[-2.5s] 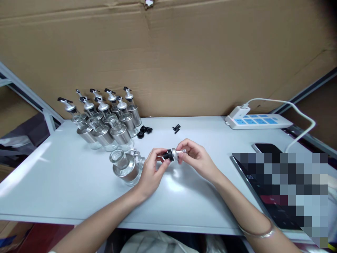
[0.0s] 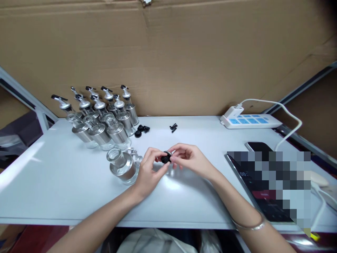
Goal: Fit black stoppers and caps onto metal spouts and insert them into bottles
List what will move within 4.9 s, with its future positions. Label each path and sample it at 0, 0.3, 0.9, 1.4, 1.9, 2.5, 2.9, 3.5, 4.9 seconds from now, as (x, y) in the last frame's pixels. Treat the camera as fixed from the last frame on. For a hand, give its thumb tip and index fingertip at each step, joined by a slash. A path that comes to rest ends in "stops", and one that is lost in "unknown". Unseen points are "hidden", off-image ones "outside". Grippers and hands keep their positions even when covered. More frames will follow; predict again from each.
right hand: (168, 160)/(168, 155) (169, 157)/(169, 153) (171, 156)/(167, 151) (171, 160)/(168, 154) (172, 162)/(168, 157) (172, 165)/(167, 159) (173, 165)/(168, 160) (169, 164)/(167, 159) (171, 163)/(166, 156)

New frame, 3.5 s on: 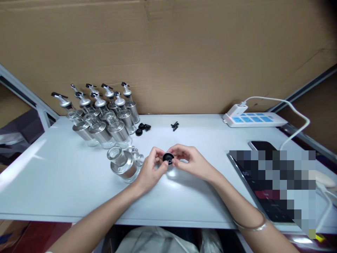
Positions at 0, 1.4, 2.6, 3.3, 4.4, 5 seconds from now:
metal spout with black stopper: (168, 158) (168, 155) (169, 151) (172, 160) (172, 159) (171, 155)
black lever cap: hidden hidden hidden (174, 126) hidden (175, 150)
left hand: (168, 161)/(164, 158) (168, 161)/(164, 154) (166, 159)/(170, 149) (176, 170)/(176, 157) (175, 169)/(178, 156) (172, 165)/(176, 152)
right hand: (171, 162)/(168, 158) (172, 162)/(168, 154) (172, 161)/(171, 151) (181, 145)/(180, 146) (176, 154)/(176, 163) (175, 146)/(176, 149)

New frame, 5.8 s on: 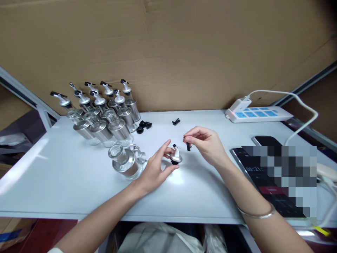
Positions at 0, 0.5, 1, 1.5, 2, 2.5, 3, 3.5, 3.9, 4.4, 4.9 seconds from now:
metal spout with black stopper: (176, 156) (178, 159) (175, 156) (170, 149) (170, 150) (170, 151) (173, 154) (178, 146) (179, 145) (180, 141) (199, 144)
glass bottle with steel sleeve: (125, 162) (125, 162) (125, 162) (125, 162) (125, 162) (125, 162) (125, 162) (125, 162) (128, 170) (175, 171) (175, 166)
black lever cap: (188, 145) (180, 148) (175, 144) (170, 138) (170, 140) (170, 141) (174, 144) (180, 136) (181, 135) (180, 134) (209, 126)
left hand: (177, 166)/(173, 140) (178, 169)/(172, 140) (177, 165)/(172, 139) (171, 157)/(165, 135) (172, 159)/(165, 137) (173, 160)/(167, 138) (175, 163)/(174, 141) (141, 196)/(143, 197) (118, 161)/(119, 149) (178, 162)/(183, 160) (191, 164)/(183, 157)
right hand: (182, 138)/(186, 139) (177, 145)/(175, 146) (178, 144)/(170, 142) (172, 156)/(169, 132) (172, 155)/(169, 142) (173, 156)/(171, 147) (171, 151)/(171, 151) (176, 142)/(176, 144) (178, 141)/(178, 143) (177, 140)/(178, 144) (209, 131)/(196, 137)

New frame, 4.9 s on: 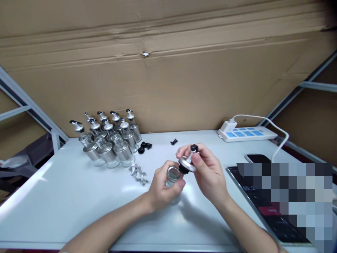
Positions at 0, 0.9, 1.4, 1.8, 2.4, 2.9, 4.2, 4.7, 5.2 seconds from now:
metal spout with black stopper: (187, 162) (175, 173) (173, 173) (175, 173) (177, 178) (140, 196) (65, 140) stops
glass bottle with steel sleeve: (173, 184) (175, 185) (174, 185) (174, 190) (175, 194) (142, 213) (79, 155) stops
black lever cap: (194, 148) (180, 165) (174, 165) (175, 165) (178, 171) (138, 188) (60, 135) stops
bare metal spout: (144, 179) (144, 179) (144, 179) (144, 179) (144, 179) (144, 179) (144, 179) (144, 179) (161, 183)
left hand: (184, 181)/(180, 175) (185, 181)/(184, 174) (184, 183)/(183, 177) (169, 166)/(179, 183) (172, 170)/(184, 185) (134, 189)/(147, 195) (57, 139)/(67, 139) (136, 186)/(137, 170) (162, 189)/(163, 180)
right hand: (194, 152)/(186, 157) (177, 169)/(170, 169) (171, 170)/(165, 172) (170, 171)/(163, 170) (178, 176)/(166, 173) (171, 197)/(159, 181) (183, 159)/(181, 159) (185, 157)/(182, 158) (183, 159)/(180, 161)

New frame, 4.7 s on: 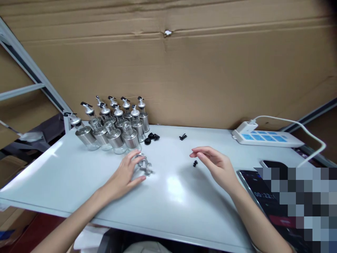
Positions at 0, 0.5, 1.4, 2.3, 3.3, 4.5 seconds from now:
bare metal spout: (148, 169) (166, 175) (167, 176) (181, 168) (177, 169) (177, 171)
left hand: (141, 174)/(143, 159) (167, 180)/(168, 172) (167, 182)/(163, 175) (177, 169)/(174, 164) (178, 182)/(181, 171) (180, 184)/(181, 172)
right hand: (197, 153)/(193, 153) (194, 154)/(190, 155) (172, 181)/(167, 177) (181, 173)/(188, 177) (180, 176)/(180, 175) (198, 166)/(193, 166)

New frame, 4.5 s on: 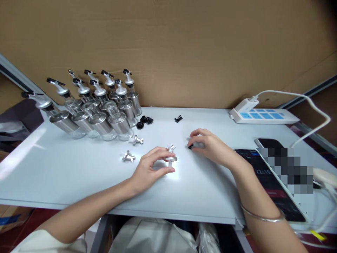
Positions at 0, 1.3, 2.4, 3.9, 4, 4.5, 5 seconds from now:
small black spout cap: (190, 147) (185, 142) (179, 148) (180, 152) (180, 152) (179, 148) (178, 147)
left hand: (174, 169)/(176, 156) (174, 169)/(177, 158) (174, 171)/(178, 160) (174, 173)/(180, 165) (174, 173)/(181, 165) (174, 170)/(179, 161) (172, 169)/(173, 153)
right hand: (194, 148)/(188, 148) (186, 143)/(184, 144) (179, 150)/(177, 146) (181, 151)/(179, 151) (180, 151)/(179, 152) (180, 149)/(179, 149) (177, 150)/(180, 151)

